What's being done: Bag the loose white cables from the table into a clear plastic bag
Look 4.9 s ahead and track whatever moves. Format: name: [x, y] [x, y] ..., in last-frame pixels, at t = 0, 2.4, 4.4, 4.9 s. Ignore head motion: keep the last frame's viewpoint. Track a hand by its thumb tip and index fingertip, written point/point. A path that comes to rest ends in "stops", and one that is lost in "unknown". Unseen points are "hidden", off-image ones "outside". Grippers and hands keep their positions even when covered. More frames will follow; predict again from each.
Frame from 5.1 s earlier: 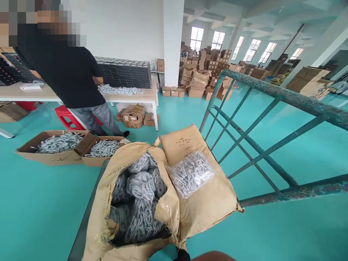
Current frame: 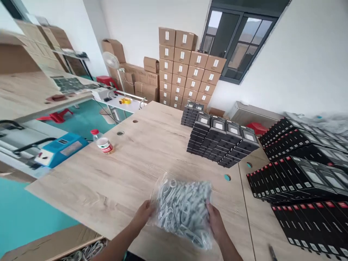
clear plastic bag: [182, 211] [267, 236] [214, 198] [200, 232]
heap of white cables: [182, 210] [139, 175] [136, 177] [136, 177]
bunch of coiled white cables: hidden hidden outside [194, 244]
left hand: [158, 204]/[155, 203] [143, 207]/[135, 194] [226, 251]/[225, 248] [185, 234]/[190, 213]
right hand: [200, 196]/[201, 208] [224, 216]/[225, 211] outside/[260, 245] [193, 255]/[192, 251]

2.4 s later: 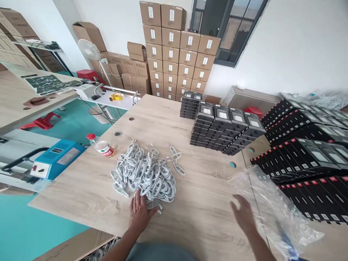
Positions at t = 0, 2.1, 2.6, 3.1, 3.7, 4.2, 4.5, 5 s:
clear plastic bag: [275, 210] [223, 186] [214, 217] [207, 225] [182, 252] [188, 229] [185, 230] [188, 233]
bunch of coiled white cables: hidden [302, 240] [211, 230] [190, 224] [184, 240] [178, 242] [172, 239] [179, 232]
bunch of coiled white cables: hidden hidden hidden hidden hidden [168, 175] [176, 172] [176, 165]
left hand: [155, 203]/[145, 192] [245, 233]/[244, 231] [203, 224]/[204, 203] [187, 242]/[185, 224] outside [167, 240]/[167, 226] [156, 251]/[168, 249] [166, 242]/[180, 231]
right hand: [234, 199]/[233, 194] [309, 248]/[278, 225] [212, 239]/[210, 235] [198, 227]/[196, 227] [197, 236]/[191, 235] [167, 172]/[167, 171] [178, 170]/[179, 172] [179, 164]/[179, 164]

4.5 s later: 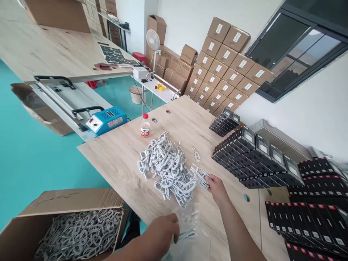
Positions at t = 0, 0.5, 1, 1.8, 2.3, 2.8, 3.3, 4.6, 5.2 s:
clear plastic bag: [188, 233] [195, 240] [196, 236] [197, 232] [199, 231] [200, 230] [197, 225] [204, 234] [200, 225]
bunch of coiled white cables: [186, 236] [194, 233] [192, 227] [194, 225] [196, 225] [198, 224] [197, 223] hidden hidden
bunch of coiled white cables: [201, 176] [203, 170] [213, 173] [224, 177] [229, 183] [230, 185] [241, 178] [210, 229] [197, 216]
left hand: [169, 237]/[180, 242] [182, 235]/[194, 232] [179, 226]/[188, 216] [186, 223]/[190, 203] unknown
right hand: [205, 176]/[201, 178] [209, 171]/[205, 170] [219, 171]/[215, 170] [231, 174]/[226, 173] [234, 180]/[233, 180] [234, 184]/[233, 184] [240, 180]/[239, 181] [223, 224]/[214, 222] [204, 200]/[202, 199]

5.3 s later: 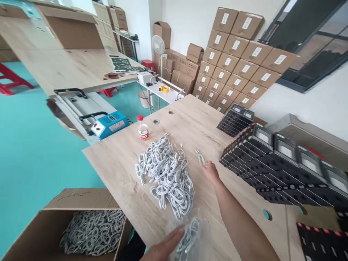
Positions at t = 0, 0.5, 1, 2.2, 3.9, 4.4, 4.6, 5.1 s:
clear plastic bag: [189, 239] [188, 245] outside outside [203, 257] outside outside outside
coiled white cable: [201, 158] [200, 221] outside hidden hidden hidden hidden hidden
coiled white cable: hidden hidden hidden [193, 182] [225, 247] hidden hidden hidden
coiled white cable: hidden hidden hidden hidden hidden [186, 200] [193, 191] [213, 184]
left hand: outside/[187, 228] [173, 251]/[180, 215] outside/[202, 256] outside [186, 256]/[193, 222] outside/[200, 241] outside/[198, 240] outside/[199, 238]
right hand: [201, 167]/[203, 166] [195, 224]/[192, 225] outside/[219, 260] [195, 184]/[196, 183] outside/[223, 258] [183, 209]/[186, 200] [193, 197]/[194, 196] [213, 184]/[217, 180]

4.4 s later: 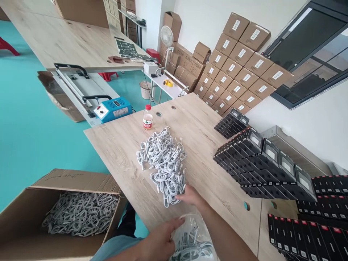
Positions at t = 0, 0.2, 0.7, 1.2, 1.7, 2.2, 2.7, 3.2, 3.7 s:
coiled white cable: [180, 188] [187, 181] [207, 175] [206, 242] hidden hidden hidden hidden hidden
coiled white cable: hidden hidden hidden [187, 175] [187, 175] [213, 184] hidden hidden hidden
coiled white cable: hidden hidden hidden hidden hidden hidden hidden [191, 179] [202, 217]
left hand: [174, 247]/[192, 219] [176, 247]/[190, 219] [180, 245]/[191, 219] [183, 233]/[188, 206] [172, 242]/[183, 214] [177, 231]/[182, 206] [178, 241]/[185, 213] [176, 244]/[184, 215] [177, 233]/[182, 207]
right hand: [177, 195]/[180, 188] [188, 185]/[188, 185] [208, 175]/[211, 173] [212, 249]/[206, 235] [185, 180]/[185, 177] [209, 190]/[211, 196] [191, 198]/[190, 198] [189, 175]/[190, 175] [205, 228]/[200, 220]

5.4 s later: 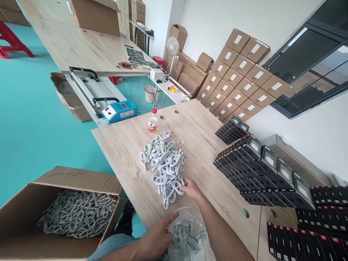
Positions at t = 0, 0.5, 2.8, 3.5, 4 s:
clear plastic bag: [188, 233] [187, 240] [191, 224] [192, 226] [192, 221]
coiled white cable: [179, 186] [191, 211] hidden hidden hidden
bunch of coiled white cables: hidden hidden hidden [198, 202] [204, 178]
left hand: [171, 242]/[177, 215] [174, 232]/[177, 208] [179, 235]/[183, 207] [175, 223]/[176, 199] [174, 226]/[177, 202]
right hand: [177, 187]/[177, 184] [198, 219]/[192, 210] [185, 175]/[188, 166] [203, 199]/[201, 191] [209, 177]/[209, 171]

